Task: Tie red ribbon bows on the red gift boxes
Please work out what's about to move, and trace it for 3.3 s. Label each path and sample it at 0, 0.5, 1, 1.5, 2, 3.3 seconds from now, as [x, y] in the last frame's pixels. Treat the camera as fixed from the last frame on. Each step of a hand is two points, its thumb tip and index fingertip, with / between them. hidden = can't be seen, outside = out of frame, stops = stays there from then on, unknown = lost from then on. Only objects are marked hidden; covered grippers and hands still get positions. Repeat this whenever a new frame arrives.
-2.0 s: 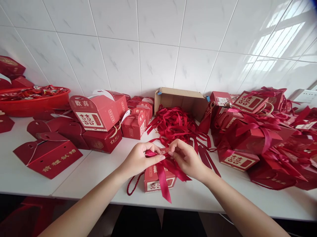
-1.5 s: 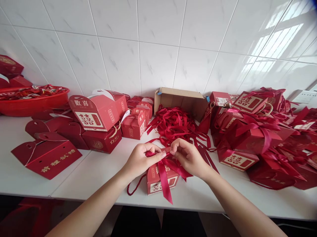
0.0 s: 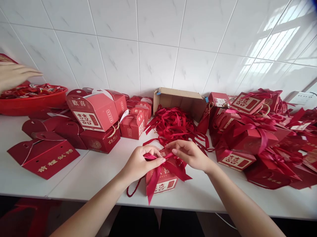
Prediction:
red hexagonal gift box with cord handle: [161, 176] [161, 176] [160, 176] [161, 176] [161, 174] outside
red satin ribbon bow: [163, 163] [162, 162] [162, 163] [163, 163] [162, 164] outside
left hand: [166, 159]/[162, 161] [164, 155]/[162, 160] [166, 159]/[162, 160] [164, 160]/[160, 162] [132, 161]/[132, 157] [130, 162]/[131, 155]
right hand: [172, 151]/[180, 156] [174, 152]/[180, 158] [175, 152]/[185, 157] [175, 153]/[183, 157] [186, 201]/[179, 148] [310, 187]/outside

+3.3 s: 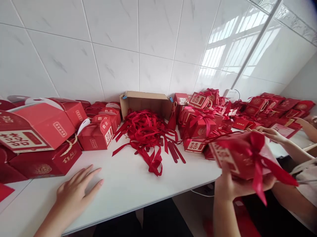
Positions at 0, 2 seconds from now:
right hand: [230, 153]/[249, 146] [167, 180]/[160, 167]

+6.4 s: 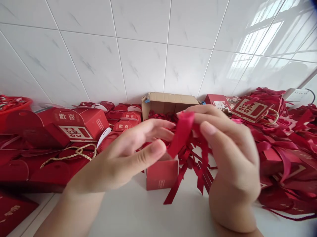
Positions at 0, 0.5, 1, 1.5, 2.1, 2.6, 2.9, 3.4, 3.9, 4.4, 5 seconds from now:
red satin ribbon: [184, 132] [179, 141] [177, 155] [193, 160] [190, 161] [188, 161] [188, 159] [187, 158] [186, 157] [185, 157] [179, 151]
left hand: [167, 143]/[178, 128] [159, 136]/[153, 154] [170, 151]/[158, 163] [168, 156]/[170, 150] [167, 158]/[171, 159] [168, 158]/[166, 161] [168, 158]/[166, 161] [171, 155]/[166, 160] [170, 151]/[168, 155] [170, 150]/[170, 155] [167, 137]/[166, 142]
right hand: [201, 126]/[180, 133] [196, 133]/[212, 149] [169, 146]/[175, 154] [192, 148]/[203, 154] [189, 151]/[194, 157] [187, 153]/[193, 158] [186, 150]/[192, 156] [186, 152]/[192, 157] [187, 151]/[195, 156] [186, 151]/[193, 156] [174, 140]/[169, 144]

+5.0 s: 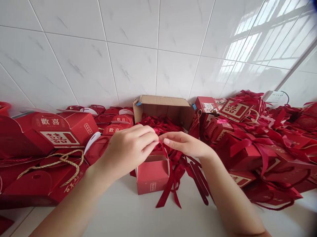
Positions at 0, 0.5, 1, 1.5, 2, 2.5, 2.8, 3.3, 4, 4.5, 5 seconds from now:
red satin ribbon: [167, 153] [179, 142] [174, 150] [163, 167] [162, 168] [161, 170] [160, 170] [149, 152] [156, 153] stops
left hand: [156, 139]/[155, 144] [141, 166]/[137, 160] [144, 159]/[147, 163] [143, 159]/[142, 153] [139, 159]/[129, 162] [141, 159]/[131, 161] [141, 152]/[132, 159] [108, 125]/[106, 129] [138, 154]/[139, 151] [128, 149]/[118, 153] [121, 154]/[114, 152]
right hand: [163, 142]/[158, 146] [194, 122]/[192, 132] [177, 128]/[177, 139] [152, 149]/[154, 159] [154, 150]/[156, 158] [151, 153]/[154, 162] [150, 154]/[153, 163] [155, 147]/[157, 155] [175, 160]/[178, 162] [173, 160]/[177, 157] [186, 153]/[185, 153]

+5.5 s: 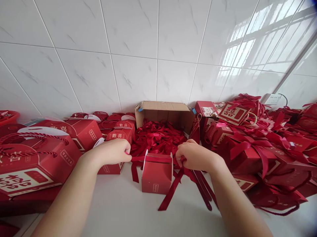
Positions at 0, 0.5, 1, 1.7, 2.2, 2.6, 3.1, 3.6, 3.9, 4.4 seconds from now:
small red gift box: [157, 174] [157, 173] [157, 174] [157, 175] [159, 178] [159, 179] [162, 182] [164, 181] [160, 180] [163, 181]
red satin ribbon: [158, 159] [158, 158] [158, 157] [158, 158] [157, 162] [158, 163] [161, 164] stops
left hand: [125, 159]/[119, 157] [135, 167]/[135, 165] unknown
right hand: [188, 161]/[183, 168] [184, 172]/[182, 175] [178, 165]/[180, 168] [175, 152]/[174, 151] [185, 136]/[181, 136] [185, 134]/[186, 139] [188, 122]/[188, 133] [189, 121]/[188, 130] [192, 120]/[191, 129] [193, 119]/[192, 126]

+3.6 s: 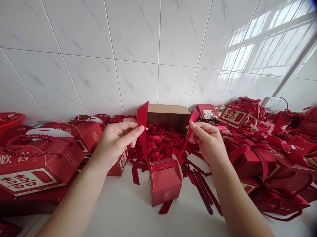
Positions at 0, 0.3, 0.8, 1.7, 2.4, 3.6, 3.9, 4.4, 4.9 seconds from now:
red satin ribbon: [163, 165] [161, 164] [163, 165] [163, 165] [163, 165] [166, 147] [166, 161] [164, 165] [164, 162]
left hand: [143, 129]/[141, 136] [139, 126]/[136, 132] [141, 128]/[138, 137] [142, 129]/[140, 135] [153, 133]/[152, 142] [157, 145]/[163, 144] [128, 176]/[132, 159] [120, 198]/[127, 179] [130, 196]/[126, 197]
right hand: [190, 124]/[189, 132] [193, 123]/[191, 132] [194, 122]/[192, 129] [196, 120]/[192, 128] [186, 126]/[185, 132] [180, 138]/[170, 133] [199, 159]/[200, 167] [201, 177]/[206, 184] [196, 179]/[188, 168]

